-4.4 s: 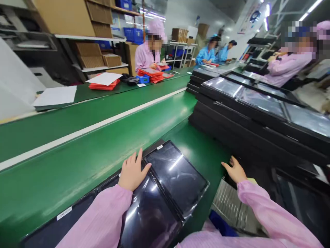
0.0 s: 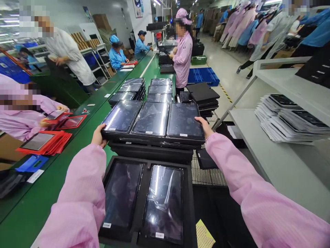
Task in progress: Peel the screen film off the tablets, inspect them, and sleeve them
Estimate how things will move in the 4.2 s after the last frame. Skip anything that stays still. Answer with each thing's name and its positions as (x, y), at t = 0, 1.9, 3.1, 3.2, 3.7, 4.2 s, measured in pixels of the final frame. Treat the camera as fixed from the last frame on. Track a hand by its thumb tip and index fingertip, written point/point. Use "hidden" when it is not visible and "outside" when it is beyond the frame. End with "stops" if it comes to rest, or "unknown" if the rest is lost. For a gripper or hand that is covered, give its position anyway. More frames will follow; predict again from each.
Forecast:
black foam tray holding two tablets: (143, 201) (133, 200) (135, 191) (136, 192) (141, 198) (146, 193)
left hand: (107, 123)/(108, 126) (94, 199)/(89, 210) (105, 204)/(99, 200) (107, 204)/(101, 200) unknown
right hand: (195, 115)/(192, 119) (170, 231)/(183, 198) unknown

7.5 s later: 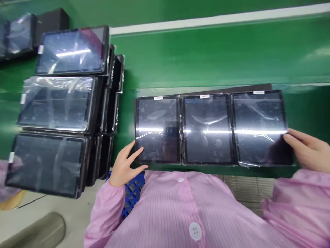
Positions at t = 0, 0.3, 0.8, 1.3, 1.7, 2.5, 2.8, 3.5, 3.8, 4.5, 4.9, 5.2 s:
clear screen film with white label: (158, 130) (158, 130) (157, 130) (150, 126) (151, 126) (162, 129) (161, 129) (189, 133) (178, 133) (159, 128) stops
left hand: (146, 165)/(142, 148) (144, 164)/(146, 156) (142, 159)/(145, 158) (127, 152)/(128, 155) (132, 158)/(135, 162) (147, 158)/(137, 144) (148, 159)/(136, 143) (151, 161)/(136, 143) (143, 158)/(137, 145) (141, 151)/(136, 135) (165, 145)/(173, 134) (187, 164)/(190, 149)
right hand: (282, 137)/(280, 131) (283, 133)/(294, 119) (210, 138)/(204, 126) (211, 122)/(203, 114) (189, 103)/(186, 105) (162, 99)/(163, 100) (169, 101)/(170, 101) (187, 101)/(198, 103) (188, 105)/(193, 107) (202, 108)/(193, 104) (223, 112)/(218, 103) (223, 102)/(219, 94)

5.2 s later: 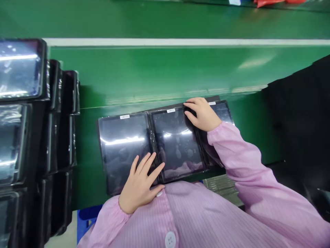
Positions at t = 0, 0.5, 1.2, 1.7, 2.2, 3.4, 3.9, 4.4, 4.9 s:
clear screen film with white label: (177, 143) (178, 147) (214, 144) (210, 142) (174, 141) (166, 163) (198, 164) (184, 150) (184, 150)
left hand: (163, 181)/(164, 164) (153, 169)/(151, 153) (149, 167)/(152, 152) (151, 168)/(152, 151) (158, 168)/(153, 147) (158, 166)/(154, 141) (158, 165)/(153, 140) (157, 165)/(152, 139) (202, 218)/(210, 181)
right hand: (186, 112)/(182, 105) (195, 118)/(190, 114) (214, 114)/(217, 117) (207, 110)/(210, 112) (192, 110)/(188, 102) (197, 166)/(192, 167) (238, 161)/(228, 168) (212, 110)/(212, 104) (213, 107)/(212, 102)

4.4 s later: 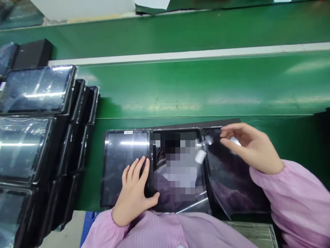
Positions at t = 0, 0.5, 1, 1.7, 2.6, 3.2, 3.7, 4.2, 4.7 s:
clear screen film with white label: (183, 179) (183, 179) (183, 179) (173, 178) (175, 182) (173, 183) (175, 181) (174, 167) (174, 167)
left hand: (151, 187)/(149, 160) outside/(203, 241) outside (167, 225)/(188, 223) (176, 210)/(187, 212) (179, 209)/(186, 214) (178, 208)/(187, 213) (171, 201)/(184, 206) (200, 208)/(210, 191)
right hand: (223, 141)/(223, 133) (229, 133)/(228, 125) (172, 151)/(160, 147) (168, 152)/(151, 145) (166, 156)/(154, 150) (167, 157)/(154, 147) (167, 152)/(154, 144) (246, 126)/(241, 118) (239, 172)/(249, 144)

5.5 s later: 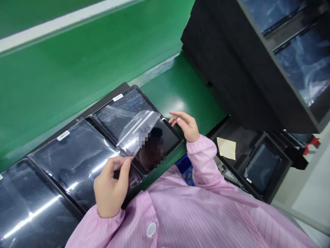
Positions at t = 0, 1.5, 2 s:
clear screen film with white label: (129, 125) (122, 130) (140, 132)
left hand: (127, 161)/(127, 162) (123, 173)/(132, 175) (132, 173)/(143, 162)
right hand: (177, 119)/(170, 114) (174, 127)/(175, 133) (170, 119)/(162, 126)

